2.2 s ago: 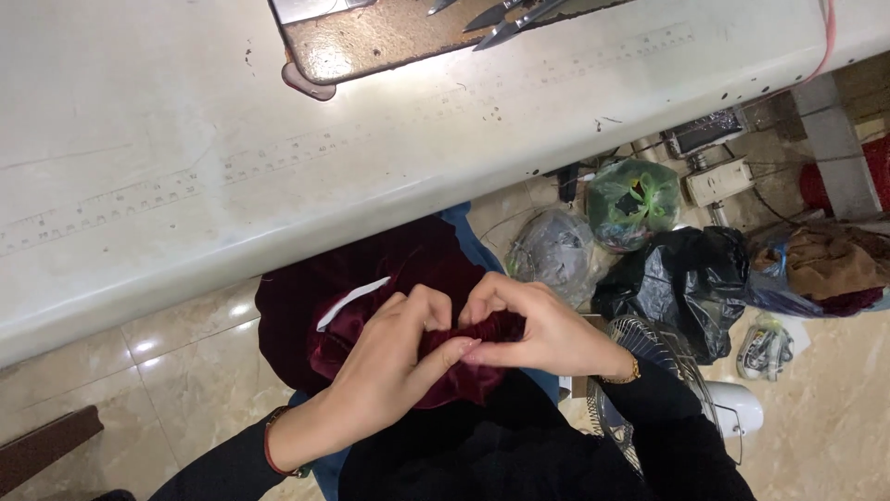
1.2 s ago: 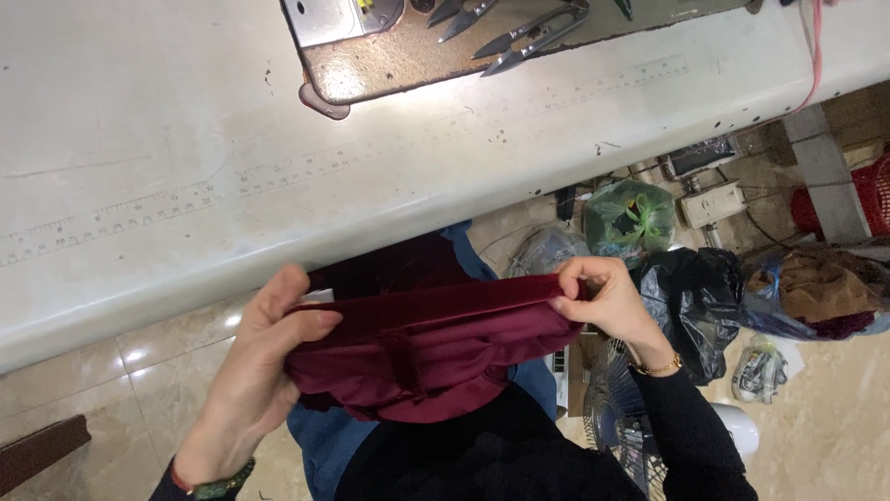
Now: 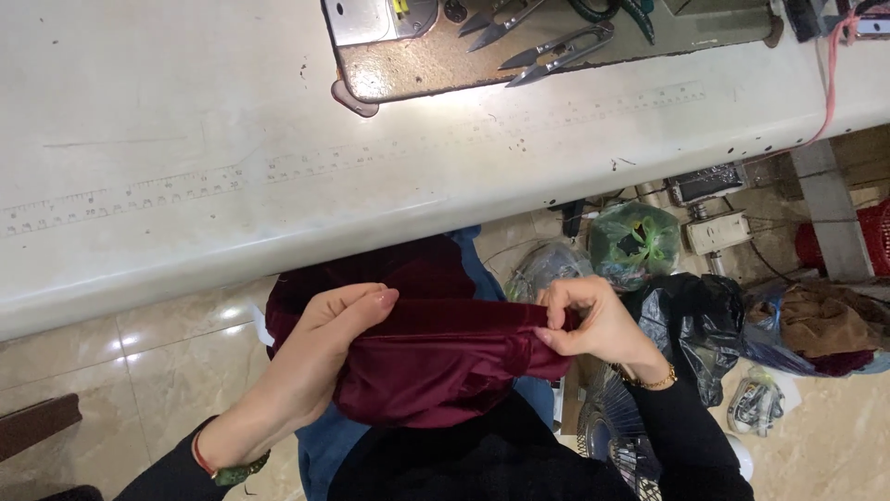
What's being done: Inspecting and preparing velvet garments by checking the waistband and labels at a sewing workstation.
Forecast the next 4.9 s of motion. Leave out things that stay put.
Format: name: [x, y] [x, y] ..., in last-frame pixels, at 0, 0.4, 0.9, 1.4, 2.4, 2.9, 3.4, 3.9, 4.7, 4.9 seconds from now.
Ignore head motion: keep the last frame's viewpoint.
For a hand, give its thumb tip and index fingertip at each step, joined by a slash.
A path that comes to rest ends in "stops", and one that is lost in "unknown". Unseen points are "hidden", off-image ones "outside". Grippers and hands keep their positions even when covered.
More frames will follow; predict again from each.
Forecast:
burgundy velvet garment: [417, 341] [415, 336] [412, 342] [353, 351] [427, 314] [416, 311] [395, 313] [416, 308] stops
white elastic band: hidden hidden hidden hidden hidden [438, 265] [505, 232] [521, 258] [481, 278] [493, 295]
left hand: [392, 291]/[360, 327] [298, 286]/[308, 285] [456, 357]/[445, 300] [222, 311]/[223, 335] [340, 249]/[361, 260] [391, 387]/[383, 390] [465, 324]/[470, 305] [505, 344]/[489, 336] [424, 338]/[432, 315] [433, 393]/[432, 351]
right hand: [534, 328]/[565, 330] [554, 325]/[581, 327] [477, 370]/[480, 352] [462, 344]/[491, 345] [531, 273]/[518, 264] [521, 348]/[525, 353] [505, 330]/[502, 305] [526, 330]/[515, 324] [466, 329]/[462, 336] [456, 318]/[445, 320]

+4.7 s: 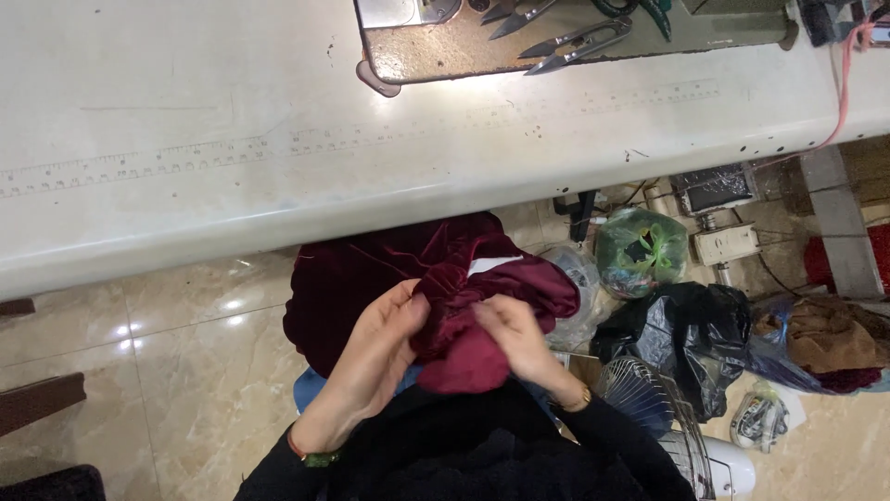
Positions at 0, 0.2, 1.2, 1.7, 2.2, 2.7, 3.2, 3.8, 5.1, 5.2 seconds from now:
burgundy velvet garment: [431, 289] [429, 289] [426, 277] [408, 302] [384, 303] [408, 313] [436, 310] [447, 299] [435, 294] [434, 298]
white elastic band: [491, 264] [502, 280] hidden hidden hidden hidden hidden [528, 273] [515, 277] [511, 278]
left hand: [433, 316]/[442, 294] [441, 368]/[442, 326] [358, 293]/[365, 285] [336, 294]/[351, 300] [345, 281]/[343, 265] [377, 254]/[371, 237] [438, 255]/[438, 246] [453, 247]/[454, 284] [424, 235]/[418, 276] [428, 234]/[423, 275]
right hand: [472, 316]/[468, 324] [463, 306]/[452, 307] [447, 300]/[456, 280] [460, 296]/[467, 285] [369, 322]/[337, 314] [407, 271]/[424, 280] [418, 255]/[418, 252] [456, 265]/[446, 251] [425, 278]/[424, 262] [428, 287]/[427, 269]

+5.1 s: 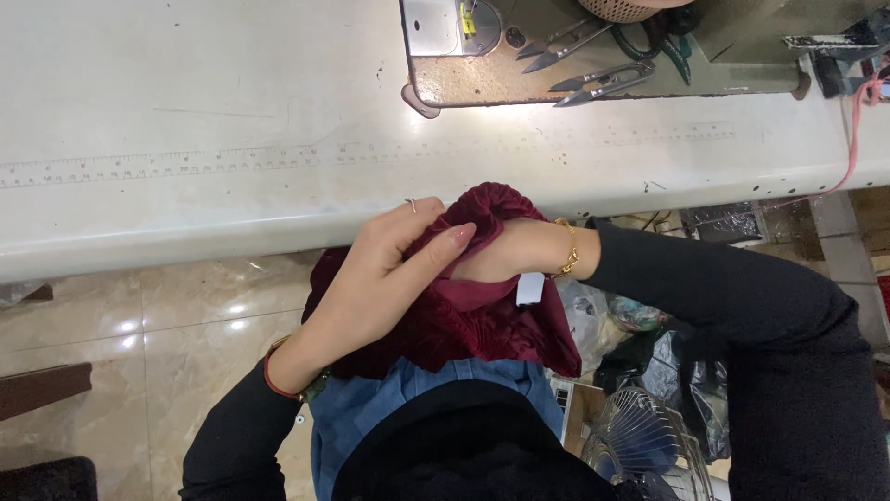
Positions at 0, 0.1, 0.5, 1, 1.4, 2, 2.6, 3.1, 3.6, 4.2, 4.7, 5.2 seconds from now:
burgundy velvet garment: [452, 299] [451, 303] [450, 299] [439, 294] [393, 312] [414, 298] [441, 288] [431, 289] [426, 287] [422, 285] [431, 286] [434, 286]
white elastic band: [530, 288] [526, 289] [532, 284] [503, 277] [447, 317] hidden hidden hidden hidden [475, 316] [477, 320] [480, 324]
left hand: [459, 231]/[449, 270] [463, 230]/[454, 269] [473, 246]/[465, 265] [431, 237]/[409, 262] [263, 281]/[272, 275] [511, 303]/[512, 289] [527, 306]/[532, 306] [536, 270]/[541, 273] [532, 297]/[532, 294] [512, 305]/[510, 294] [543, 317]/[536, 300] [508, 305]/[505, 298]
right hand: [438, 287]/[437, 273] [441, 296]/[440, 280] [456, 279]/[439, 270] [518, 294]/[460, 252] [500, 319]/[492, 289] [515, 317]/[508, 298] [544, 328]/[539, 332] [577, 310]/[593, 313] [544, 306]/[545, 297] [551, 310]/[569, 313] [551, 329]/[534, 311] [538, 319]/[540, 317]

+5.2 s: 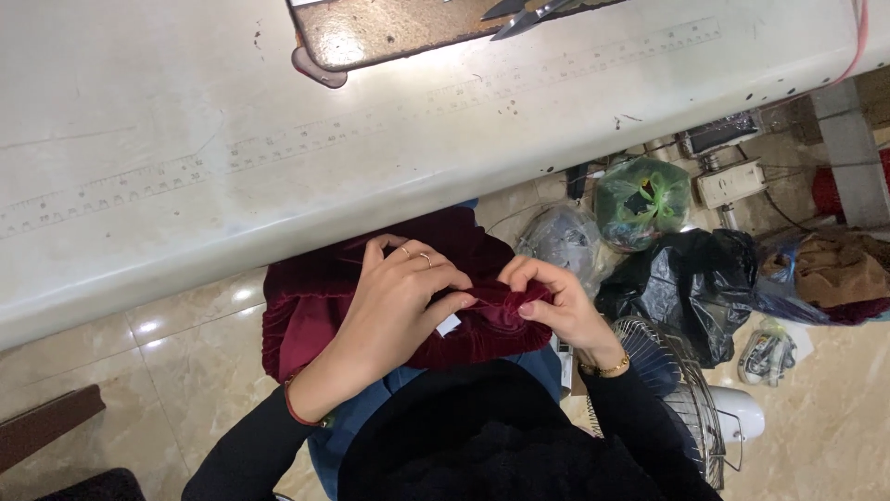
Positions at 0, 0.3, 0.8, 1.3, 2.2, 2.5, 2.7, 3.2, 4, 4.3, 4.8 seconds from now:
burgundy velvet garment: [389, 292] [384, 294] [386, 295] [388, 290] [419, 295] [408, 294] [393, 295] [387, 294] [381, 298] [386, 296] [393, 296]
white elastic band: [448, 324] [453, 328] [462, 335] [464, 331] [423, 346] [431, 336] [443, 327] [443, 340] [446, 338] [459, 317] [432, 328]
left hand: [473, 302]/[469, 294] [500, 315]/[490, 308] [498, 310]/[474, 297] [476, 306]/[473, 295] [422, 284]/[417, 312] [444, 281]/[439, 307] [459, 284]/[454, 299] [483, 319]/[452, 283] [453, 285]/[441, 278] [445, 288]/[440, 269] [456, 295]/[433, 295]
right hand: [512, 306]/[515, 299] [511, 318]/[512, 309] [505, 306]/[520, 293] [503, 288]/[511, 276] [563, 279]/[569, 270] [514, 291]/[498, 254] [488, 293]/[483, 287] [469, 293]/[482, 290] [468, 294]/[479, 294] [473, 279]/[496, 277] [487, 262]/[510, 262]

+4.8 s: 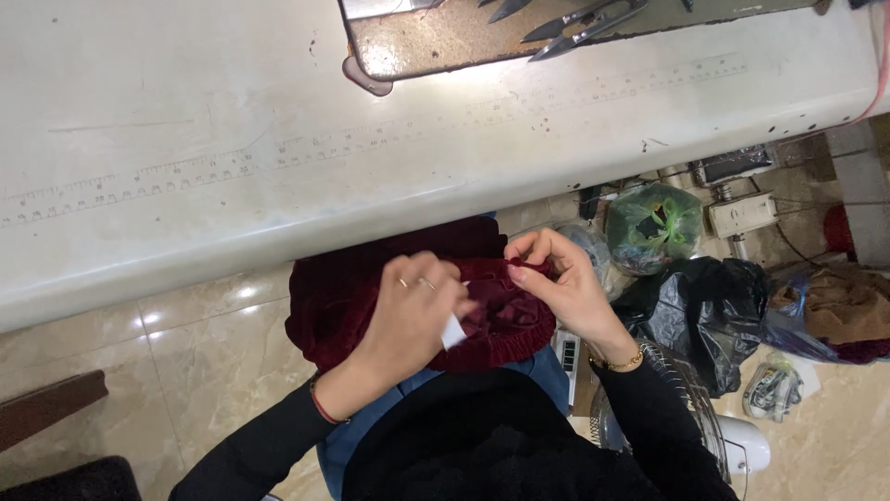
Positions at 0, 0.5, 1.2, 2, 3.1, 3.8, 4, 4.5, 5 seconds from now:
burgundy velvet garment: [417, 298] [411, 308] [406, 315] [403, 314] stops
white elastic band: [453, 331] [434, 283] [444, 290] [450, 295] [457, 316] [456, 306] [437, 283] [461, 302] [466, 322]
left hand: [479, 302]/[456, 299] [460, 303]/[445, 285] [453, 312]/[451, 293] [449, 312]/[451, 297] [486, 314]/[479, 310] [454, 310]/[449, 307] [443, 302]/[455, 304] [442, 308]/[458, 308] [451, 312]/[469, 314]
right hand: [511, 271]/[534, 273] [500, 277]/[521, 274] [497, 284]/[513, 278] [504, 286]/[526, 286] [512, 330]/[507, 298] [494, 288]/[506, 296] [490, 291]/[504, 298] [500, 299]/[517, 297] [501, 312]/[514, 306]

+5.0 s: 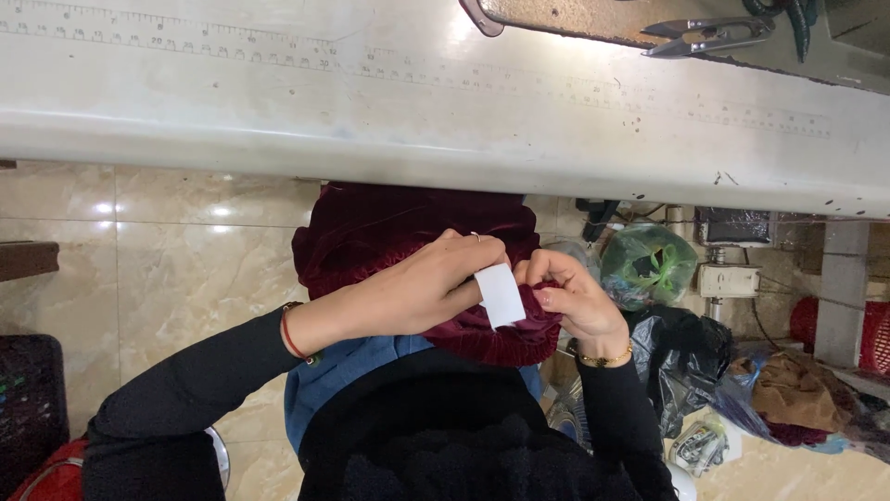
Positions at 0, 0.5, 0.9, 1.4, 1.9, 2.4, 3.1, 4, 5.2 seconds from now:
white elastic band: [499, 294] [522, 296] [512, 287] [499, 242] [492, 260] [482, 269] [475, 288] [458, 281] [455, 276]
left hand: [487, 279]/[504, 287] [491, 300]/[486, 282] [490, 273]/[481, 278] [503, 262]/[498, 270] [487, 293]/[467, 293] [482, 305]/[466, 301] [473, 310]/[442, 342] [442, 285]/[431, 332] [426, 302]/[407, 321]
right hand: [528, 295]/[539, 294] [530, 289]/[544, 294] [522, 285]/[533, 287] [521, 290]/[530, 295] [522, 287]/[526, 290] [511, 302]/[508, 296] [517, 329]/[534, 324] [524, 308]/[517, 286] [531, 321]/[539, 323]

